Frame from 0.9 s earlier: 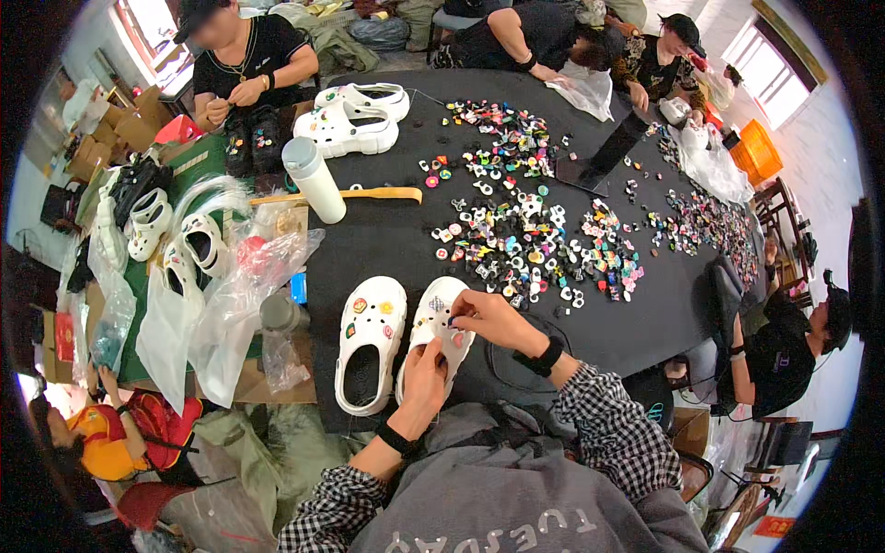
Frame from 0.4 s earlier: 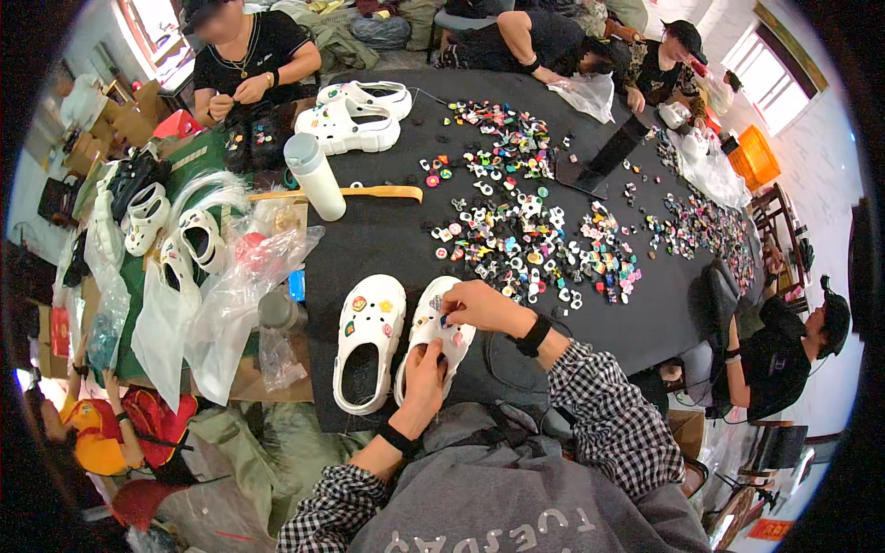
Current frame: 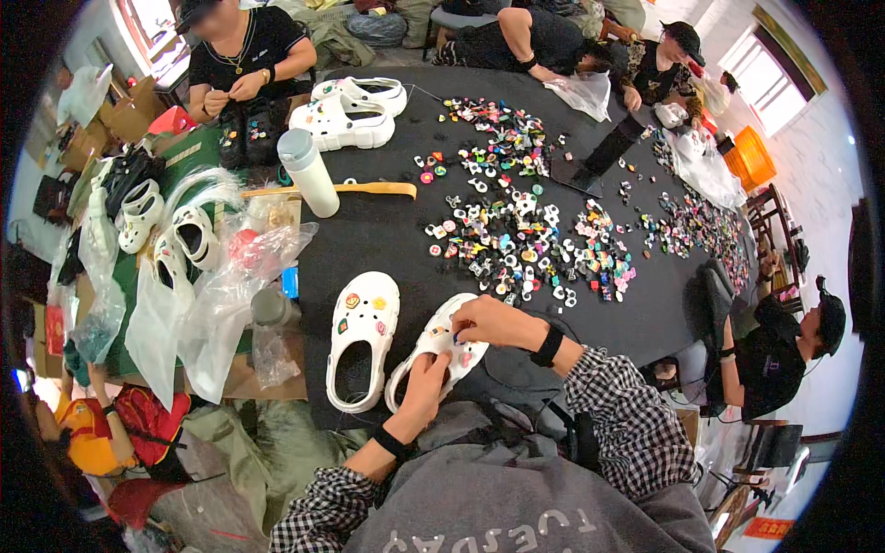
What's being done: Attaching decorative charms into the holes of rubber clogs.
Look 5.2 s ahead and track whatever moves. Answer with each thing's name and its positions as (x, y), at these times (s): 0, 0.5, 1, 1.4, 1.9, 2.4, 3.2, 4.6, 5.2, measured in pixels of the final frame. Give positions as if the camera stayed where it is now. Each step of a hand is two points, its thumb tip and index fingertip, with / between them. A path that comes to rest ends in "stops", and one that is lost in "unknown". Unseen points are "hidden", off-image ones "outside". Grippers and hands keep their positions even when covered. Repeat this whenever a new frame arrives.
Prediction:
dark blue shoe charm: (458, 340) hidden hidden hidden (457, 345) (435, 321) stops
left hand: (447, 351)/(454, 350) (445, 362)/(450, 357) (444, 372)/(446, 366) (444, 370)/(448, 353) (447, 368)/(449, 361) (434, 347)/(435, 346) (437, 346)/(437, 353) (426, 350)/(424, 336) (432, 350)/(432, 342)
right hand: (461, 339)/(460, 332) (463, 350)/(465, 342) (462, 351)/(441, 309) (459, 351)/(447, 320) (464, 347)/(462, 306) (532, 290)/(529, 282) (521, 279)/(521, 264) (534, 270)/(530, 259) (501, 274)/(505, 265)

